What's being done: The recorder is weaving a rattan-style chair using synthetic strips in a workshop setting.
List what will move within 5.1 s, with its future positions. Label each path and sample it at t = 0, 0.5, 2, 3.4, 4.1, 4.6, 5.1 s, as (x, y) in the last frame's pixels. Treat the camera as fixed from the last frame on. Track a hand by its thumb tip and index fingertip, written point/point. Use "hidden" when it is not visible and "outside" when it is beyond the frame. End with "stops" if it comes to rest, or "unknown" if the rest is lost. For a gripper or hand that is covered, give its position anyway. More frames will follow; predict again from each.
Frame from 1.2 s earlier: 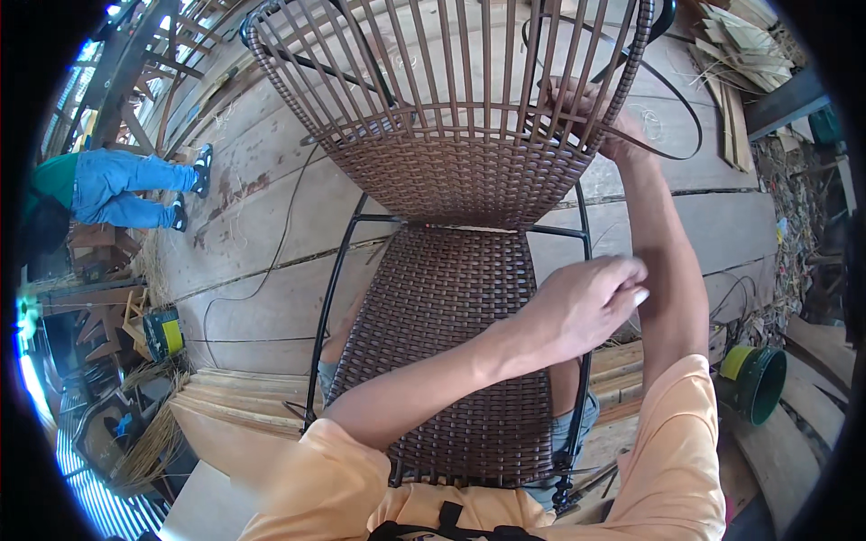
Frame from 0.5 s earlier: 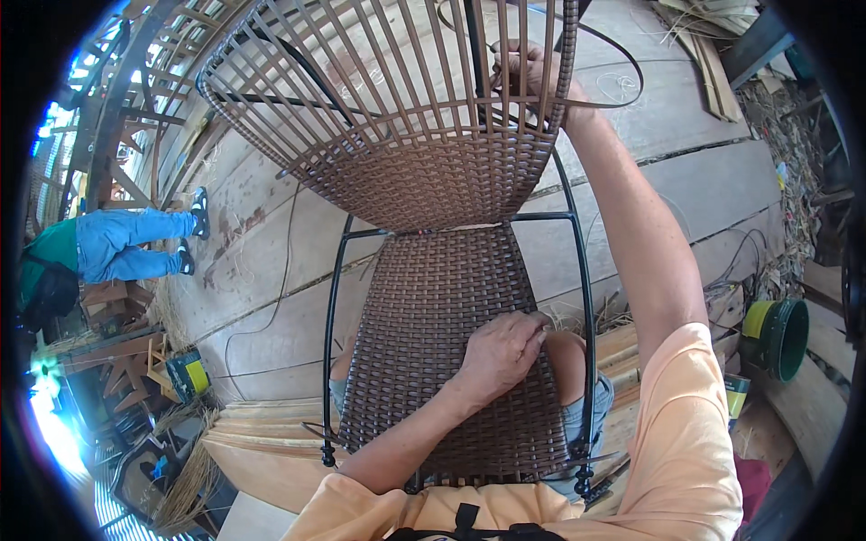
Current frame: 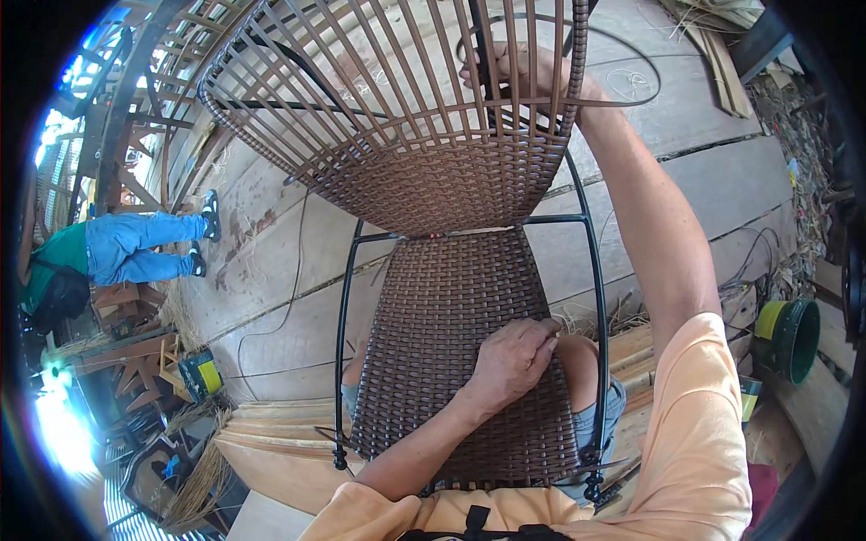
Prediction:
brown synthetic weaving strip: (656, 78) (706, 84) (624, 168) (640, 164) (660, 182) (631, 198) (652, 194)
brown woven chair with black metal frame: (457, 243) (457, 243) (454, 250) (466, 290) (497, 304) (507, 297) (452, 273)
left hand: (550, 342)/(553, 326) (549, 341)/(553, 328) (600, 157)/(612, 170) (555, 191)/(546, 191) (560, 174)/(561, 167) (583, 156)/(592, 147) (450, 264)/(456, 253)
right hand: (499, 83)/(466, 52) (509, 60)/(481, 54) (652, 229)/(645, 199) (543, 100)/(539, 95) (590, 121)/(589, 138) (580, 136)/(572, 138) (585, 145)/(572, 125)

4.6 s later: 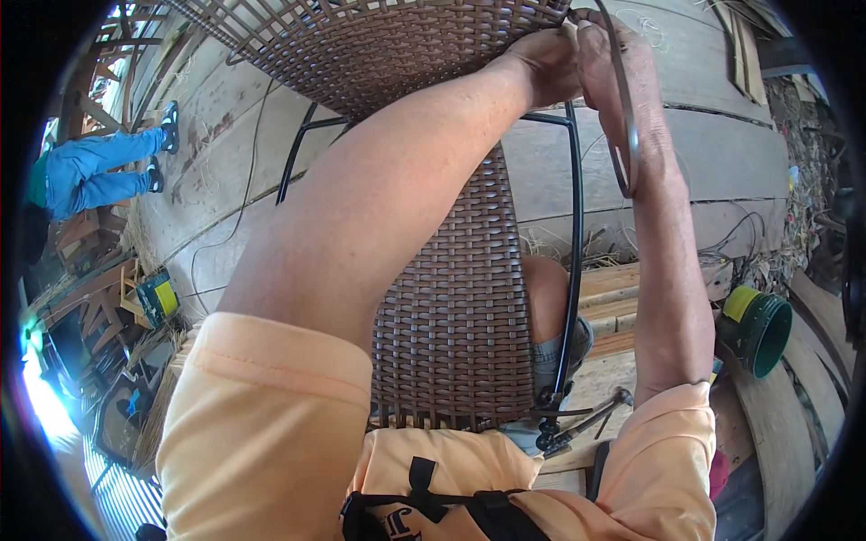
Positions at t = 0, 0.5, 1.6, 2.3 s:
brown synthetic weaving strip: (629, 115) (662, 101) (212, 64) (210, 165)
brown woven chair with black metal frame: (467, 196) (394, 138) (372, 138) (374, 116)
left hand: (579, 63)/(590, 59) (401, 143)/(409, 131) (180, 139)/(165, 118) (268, 55)/(268, 73)
right hand: (581, 23)/(570, 29) (587, 26)/(572, 13) (591, 9)/(580, 22) outside

